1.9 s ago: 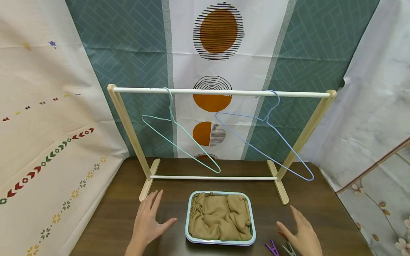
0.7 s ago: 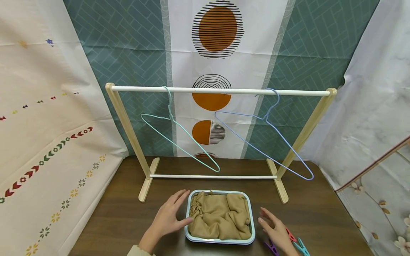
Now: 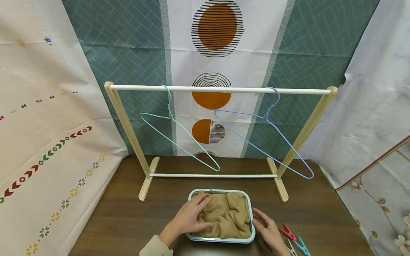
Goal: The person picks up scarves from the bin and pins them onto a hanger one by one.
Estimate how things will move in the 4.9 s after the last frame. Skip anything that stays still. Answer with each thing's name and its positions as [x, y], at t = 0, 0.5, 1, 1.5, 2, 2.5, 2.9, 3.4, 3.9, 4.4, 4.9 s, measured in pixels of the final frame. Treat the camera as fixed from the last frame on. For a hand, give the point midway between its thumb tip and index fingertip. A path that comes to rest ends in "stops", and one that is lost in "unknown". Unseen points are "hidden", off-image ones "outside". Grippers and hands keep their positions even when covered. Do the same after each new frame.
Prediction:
left hand: [212, 211] [223, 220] [223, 225] [220, 221] [224, 223] [223, 222] [216, 209] [210, 205] [221, 213] [247, 229] [242, 228]

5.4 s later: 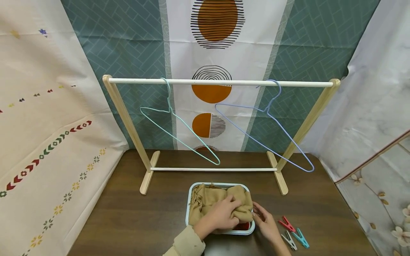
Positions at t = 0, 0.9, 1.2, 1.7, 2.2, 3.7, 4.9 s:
tan fringed scarf: [220, 201] [221, 200] [216, 196] [206, 195] [189, 188] [154, 190] [155, 190]
left hand: [236, 214] [216, 197] [207, 191] [195, 185] [176, 177] [143, 165] [144, 160]
right hand: [250, 208] [250, 208] [250, 208] [250, 208] [250, 208] [250, 208] [252, 194]

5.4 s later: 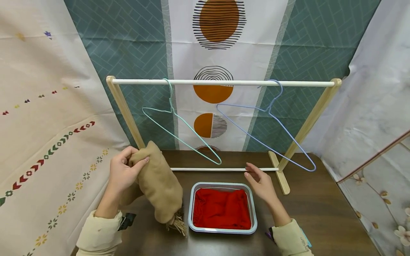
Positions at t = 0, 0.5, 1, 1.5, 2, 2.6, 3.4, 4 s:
tan fringed scarf: [158, 185] [157, 182] [158, 182] [158, 182] [160, 182] [162, 178] [173, 170] [175, 176]
mint green wire hanger: [179, 127] [179, 127] [179, 127] [179, 126] [178, 127] [182, 131] [195, 134] [196, 138]
left hand: [142, 158] [142, 158] [142, 157] [142, 158] [144, 157] [146, 150] [152, 141] [156, 139]
right hand: [244, 170] [230, 154] [208, 150] [196, 149] [194, 144] [209, 151] [221, 159] [225, 163]

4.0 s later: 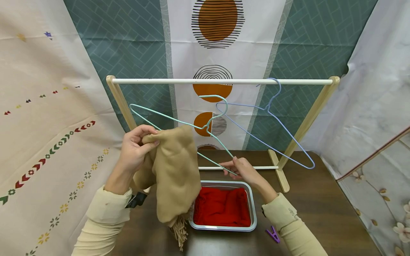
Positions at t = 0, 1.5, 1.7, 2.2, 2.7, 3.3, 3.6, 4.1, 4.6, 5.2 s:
tan fringed scarf: [174, 174] [198, 172] [200, 173] [201, 177] [207, 170] [211, 170] [216, 169] [216, 175] [216, 181] [219, 180]
mint green wire hanger: [195, 136] [208, 143] [209, 142] [211, 143] [214, 138] [209, 144] [206, 151] [211, 153] stops
left hand: [156, 137] [190, 130] [194, 134] [199, 144] [204, 152] [203, 140] [200, 127] [207, 138] [212, 148] [222, 183]
right hand: [224, 162] [245, 158] [247, 159] [250, 160] [251, 159] [246, 165] [256, 173] [256, 168] stops

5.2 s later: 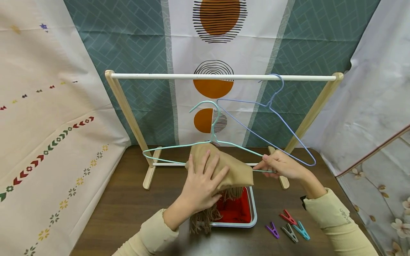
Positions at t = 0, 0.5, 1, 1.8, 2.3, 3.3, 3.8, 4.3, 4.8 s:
tan fringed scarf: [220, 178] [217, 179] [214, 171] [218, 174] [217, 170] [214, 177] [214, 172] [210, 172] [209, 168]
mint green wire hanger: [211, 152] [210, 151] [209, 148] [210, 146] [210, 150] [207, 149] [212, 141] [218, 137] [220, 142]
left hand: [223, 180] [212, 162] [205, 141] [231, 160] [201, 149] [221, 155] [188, 153] [193, 147] [187, 140]
right hand: [257, 165] [254, 166] [253, 166] [256, 166] [252, 166] [249, 166] [255, 161] [256, 163] [260, 168]

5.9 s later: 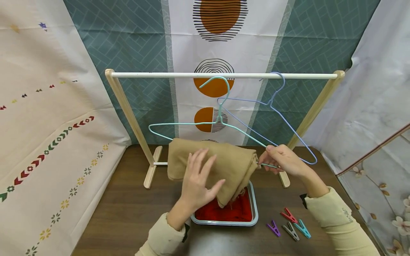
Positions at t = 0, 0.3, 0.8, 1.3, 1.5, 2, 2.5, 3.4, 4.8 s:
tan fringed scarf: [215, 169] [206, 165] [202, 165] [202, 169] [204, 172] [206, 164] [208, 166] [212, 168] [211, 168]
mint green wire hanger: [217, 136] [215, 136] [213, 134] [206, 144] [207, 145] [212, 135] [212, 138] [212, 139] [222, 132]
left hand: [218, 168] [244, 172] [231, 156] [224, 138] [232, 153] [229, 173] [222, 159] [207, 179] [181, 155]
right hand: [262, 156] [259, 157] [257, 157] [252, 166] [253, 165] [257, 160] [256, 160] [257, 161] [270, 157]

